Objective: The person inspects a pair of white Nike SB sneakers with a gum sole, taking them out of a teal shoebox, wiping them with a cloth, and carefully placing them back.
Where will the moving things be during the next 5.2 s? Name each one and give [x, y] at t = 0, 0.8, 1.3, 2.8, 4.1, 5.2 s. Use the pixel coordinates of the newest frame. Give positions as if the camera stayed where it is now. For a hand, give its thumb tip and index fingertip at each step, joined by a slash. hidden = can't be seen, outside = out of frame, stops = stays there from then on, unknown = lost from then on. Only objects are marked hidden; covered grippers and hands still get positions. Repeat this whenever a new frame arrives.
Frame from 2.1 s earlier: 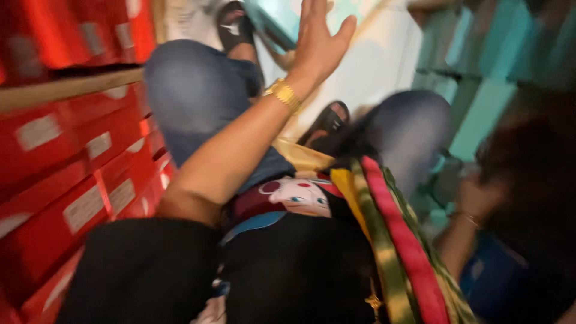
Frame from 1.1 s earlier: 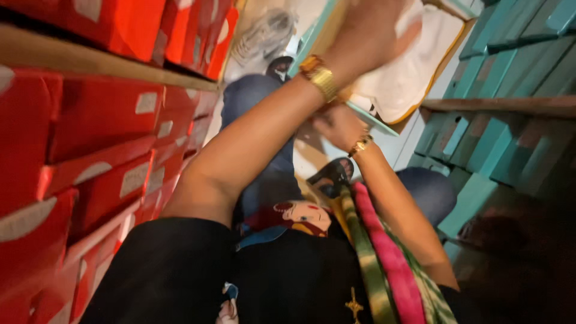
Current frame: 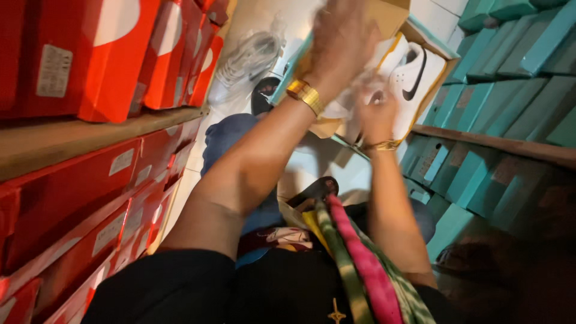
teal Nike SB shoebox: [387, 81] [381, 118] stops
white Nike sneaker with gum sole: [412, 81] [448, 117] [480, 212] [458, 211] [460, 153] [455, 169]
grey cloth: hidden hidden hidden [535, 238] [479, 294] outside
white tissue paper: [347, 99] [337, 72] [358, 63] stops
left hand: [380, 27]/[374, 12] [366, 124]/[371, 119] [430, 185]/[425, 176] [440, 228]/[441, 207] [437, 176]/[448, 137] [491, 272]/[505, 209]
right hand: [358, 98]/[359, 85] [466, 135]/[495, 105] [469, 226]/[462, 197] [507, 256]/[553, 250] [468, 302]/[477, 285] outside

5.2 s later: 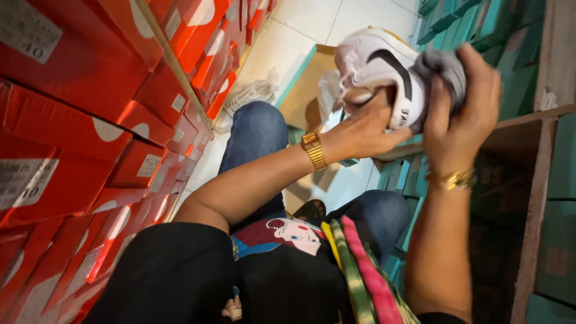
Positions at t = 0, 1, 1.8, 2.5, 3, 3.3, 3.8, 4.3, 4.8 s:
white Nike sneaker with gum sole: [383, 76] [376, 58] [235, 167] [245, 133] [383, 154] [406, 141] [448, 225] [436, 239] [436, 239]
white Nike sneaker with gum sole: [346, 122] [346, 122] [346, 122] [346, 122] [346, 122] [346, 122] [346, 122] [342, 112] [367, 118]
grey cloth: [441, 79] [425, 105] [291, 147] [331, 138] [425, 242] [423, 220] [428, 248] [417, 272] [433, 274]
left hand: [419, 135]/[417, 103] [366, 30]/[385, 19] [211, 152]/[224, 146] [171, 128]/[199, 126] [390, 216]/[373, 195] [406, 187]/[399, 174] [454, 194]/[469, 179] [330, 126]/[329, 97] [373, 109]/[363, 99]
right hand: [443, 89]/[459, 62] [424, 142]/[430, 114] [296, 174]/[289, 150] [338, 150]/[335, 131] [425, 254]/[440, 242] [432, 223]/[449, 192] [427, 257]/[445, 250] [417, 279]/[414, 292] [437, 284]/[448, 269]

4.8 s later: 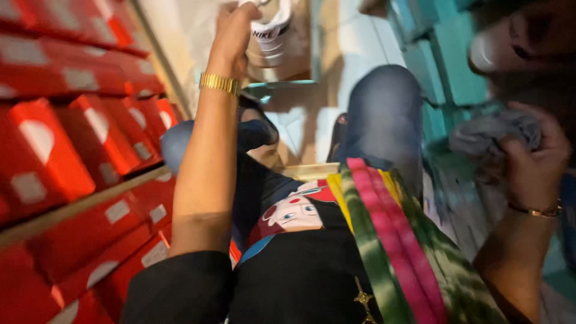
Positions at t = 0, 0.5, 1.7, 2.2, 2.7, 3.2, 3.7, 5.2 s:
white Nike sneaker with gum sole: [270, 27] [292, 64] [172, 155] [161, 147] [108, 152] [146, 154] [136, 157] [204, 81]
grey cloth: [493, 133] [325, 102] [175, 97] [186, 197] [104, 155] [163, 148] [195, 129] hidden
left hand: [260, 15]/[247, 10] [247, 143]/[229, 124] [171, 190]/[166, 215] [157, 180]/[154, 206] [173, 175]/[178, 168] [126, 179]/[144, 159] [83, 206]/[106, 181] [215, 89]/[212, 87]
right hand: [505, 143]/[513, 111] [316, 64]/[291, 57] [227, 125]/[181, 115] [215, 200]/[183, 198] [149, 184]/[115, 156] [196, 174]/[175, 171] [225, 144]/[196, 135] [571, 67]/outside

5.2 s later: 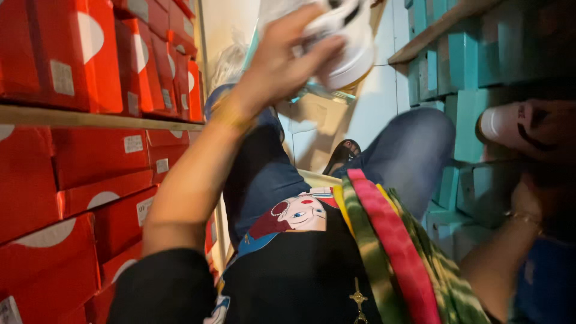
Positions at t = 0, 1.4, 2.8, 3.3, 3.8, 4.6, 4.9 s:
white Nike sneaker with gum sole: [527, 128] [527, 128] [531, 120] [473, 68] [349, 18] [353, 11] [351, 12]
white Nike sneaker with gum sole: [328, 36] [340, 4] [325, 21] stops
left hand: [342, 45]/[334, 44] [320, 39]/[309, 27] [325, 46]/[310, 33] [355, 54]/[376, 20] [361, 75]/[344, 53] [314, 60]/[316, 60] [312, 56]/[306, 48]
right hand: [552, 158]/outside [315, 61]/[351, 27] [513, 139]/[537, 127] [564, 113]/[563, 66] [347, 47]/[364, 21] [330, 57]/[338, 25] [331, 43]/[338, 23]

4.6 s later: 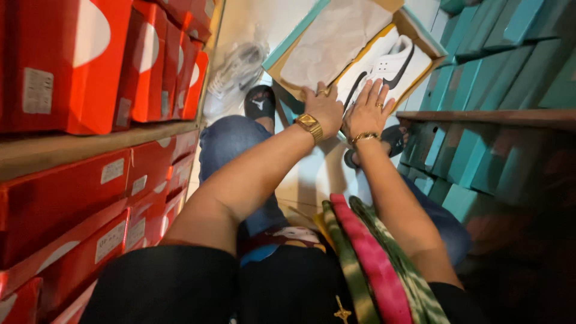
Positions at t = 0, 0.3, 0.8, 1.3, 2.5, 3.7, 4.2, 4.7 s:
teal Nike SB shoebox: [369, 67] [369, 67] [372, 83] [393, 88] [392, 114] [349, 95] [349, 95] [353, 84]
white Nike sneaker with gum sole: [389, 72] [387, 73] [390, 88] hidden hidden hidden hidden hidden
white tissue paper: [333, 43] [333, 43] [359, 35] hidden hidden hidden hidden hidden
left hand: [337, 114]/[338, 110] [337, 109]/[332, 95] [296, 39]/[290, 32] [353, 162]/[365, 127] [339, 99]/[323, 77] [306, 137]/[313, 130] unknown
right hand: [351, 109]/[370, 81] [358, 99]/[371, 79] [350, 135]/[368, 127] [390, 143]/[378, 133] [395, 177]/[380, 169] [525, 206]/[563, 206] [416, 145]/[451, 143] [346, 111]/[343, 129]

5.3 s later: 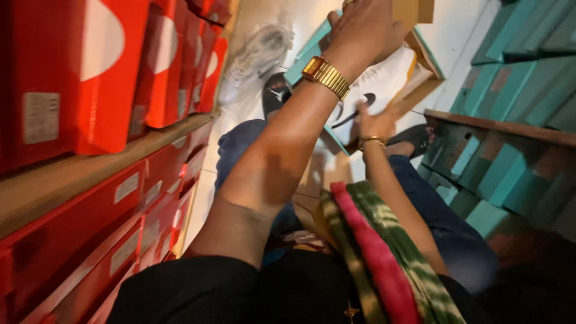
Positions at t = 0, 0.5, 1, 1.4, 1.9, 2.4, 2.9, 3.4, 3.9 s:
teal Nike SB shoebox: [378, 86] [379, 83] [367, 67] stops
white Nike sneaker with gum sole: [373, 95] [381, 98] [539, 71] [452, 98] [498, 76] [443, 79] [435, 77] [540, 72] [555, 36]
grey cloth: hidden hidden hidden hidden hidden [476, 308] [515, 275] outside [432, 204]
white tissue paper: [392, 72] hidden hidden hidden [460, 139] [477, 137] stops
left hand: [400, 37]/[393, 7] [374, 58]/[378, 39] [430, 145]/[423, 120] [434, 145]/[420, 127] [428, 146]/[440, 117] [458, 71]/[440, 54] [447, 77]/[438, 70] [487, 130]/[479, 108] [478, 127]/[467, 107]
right hand: [361, 100]/[412, 99] [379, 97]/[396, 97] [461, 114]/[539, 113] [553, 109]/[508, 98] [566, 114]/[540, 95] [461, 301]/[472, 298] [515, 300]/[532, 317] outside [453, 213]/[454, 189]

